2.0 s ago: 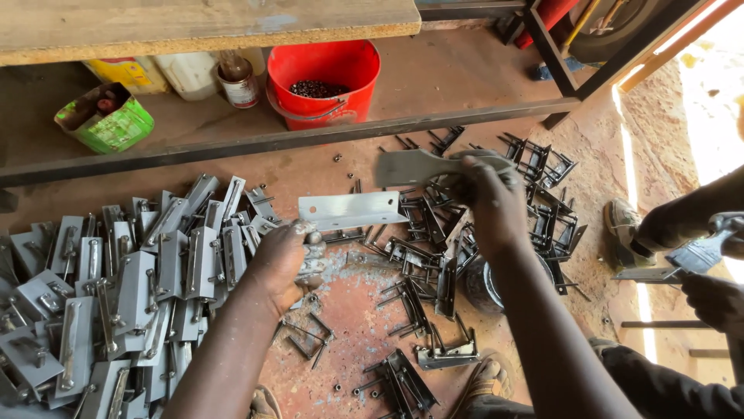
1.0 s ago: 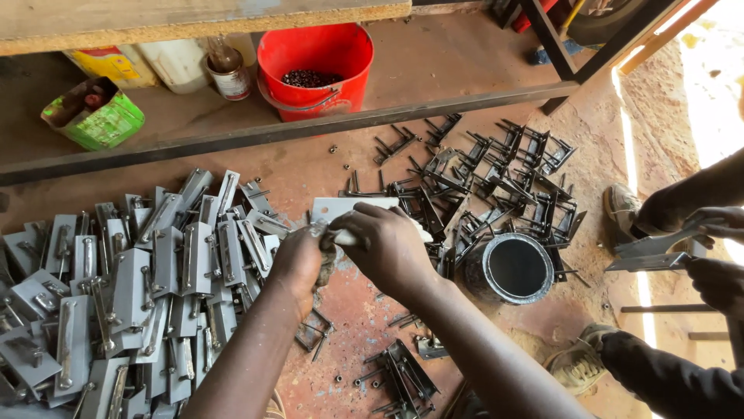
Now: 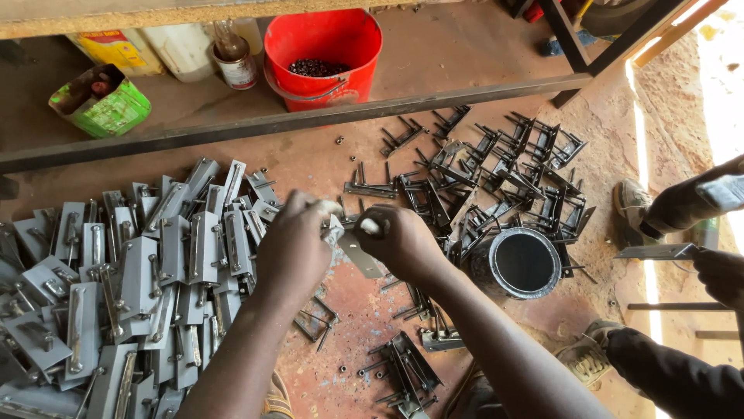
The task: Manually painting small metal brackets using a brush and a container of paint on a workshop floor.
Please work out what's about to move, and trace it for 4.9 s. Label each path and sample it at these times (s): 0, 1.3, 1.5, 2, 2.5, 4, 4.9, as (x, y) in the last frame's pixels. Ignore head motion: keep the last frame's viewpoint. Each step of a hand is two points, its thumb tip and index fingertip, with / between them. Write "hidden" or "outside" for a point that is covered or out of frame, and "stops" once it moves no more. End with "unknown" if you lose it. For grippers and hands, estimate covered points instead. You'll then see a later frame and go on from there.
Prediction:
paintbrush coated in gray paint: (363, 247) (363, 199) (362, 203) (420, 170) (407, 163) (382, 328) (455, 250)
gray angle bracket with holes: (336, 229) (322, 219) (312, 219) (320, 200) (314, 184) (334, 181) (348, 225)
two-pronged metal bolt bar: (321, 325) (321, 325) (321, 325) (321, 325) (321, 325) hidden (410, 234)
left hand: (315, 240)/(331, 218) (296, 217)/(295, 211) (292, 216)/(293, 212) (270, 211)/(274, 211) (272, 208)/(270, 205) (292, 202)/(301, 194) (306, 207)/(305, 202)
right hand: (360, 238)/(360, 235) (380, 183)/(376, 194) (377, 183)/(372, 198) (426, 163)/(421, 171) (414, 172)/(412, 162) (342, 324)/(340, 330) (430, 201)/(429, 220)

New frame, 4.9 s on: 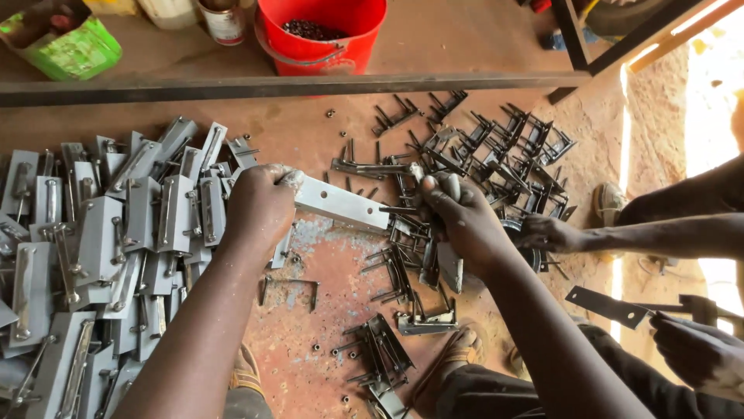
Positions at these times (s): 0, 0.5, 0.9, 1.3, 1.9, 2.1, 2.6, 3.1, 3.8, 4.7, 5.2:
paintbrush coated in gray paint: (449, 239) (432, 247) (411, 217) (406, 219) (418, 265) (406, 283) (383, 287) (390, 217) (374, 235) (396, 194) (392, 210)
gray angle bracket with holes: (338, 204) (335, 212) (337, 211) (360, 237) (362, 236) (367, 213) (358, 202) (286, 276) (298, 275) (291, 162) (281, 154)
two-pronged metal bolt bar: (407, 219) (394, 227) (364, 215) (371, 245) (346, 251) (358, 218) (332, 258) (308, 293) (302, 299) (299, 146) (294, 136)
left hand: (295, 181)/(293, 175) (295, 185)/(294, 181) (295, 189)/(300, 185) (325, 212)/(332, 216) (346, 216)/(346, 198) (325, 219)/(313, 238) (370, 209)/(350, 236) (289, 269)/(255, 272) (303, 266)/(257, 273) (306, 198)/(235, 140) (312, 191)/(240, 118)
right hand: (428, 186)/(424, 206) (390, 202)/(392, 218) (376, 222)/(377, 226) (386, 224)/(384, 212) (375, 246)/(375, 254) (377, 230)/(374, 233) (358, 238)/(352, 236) (396, 199)/(387, 218) (367, 237)/(366, 234) (424, 181)/(424, 187) (419, 188)/(421, 195)

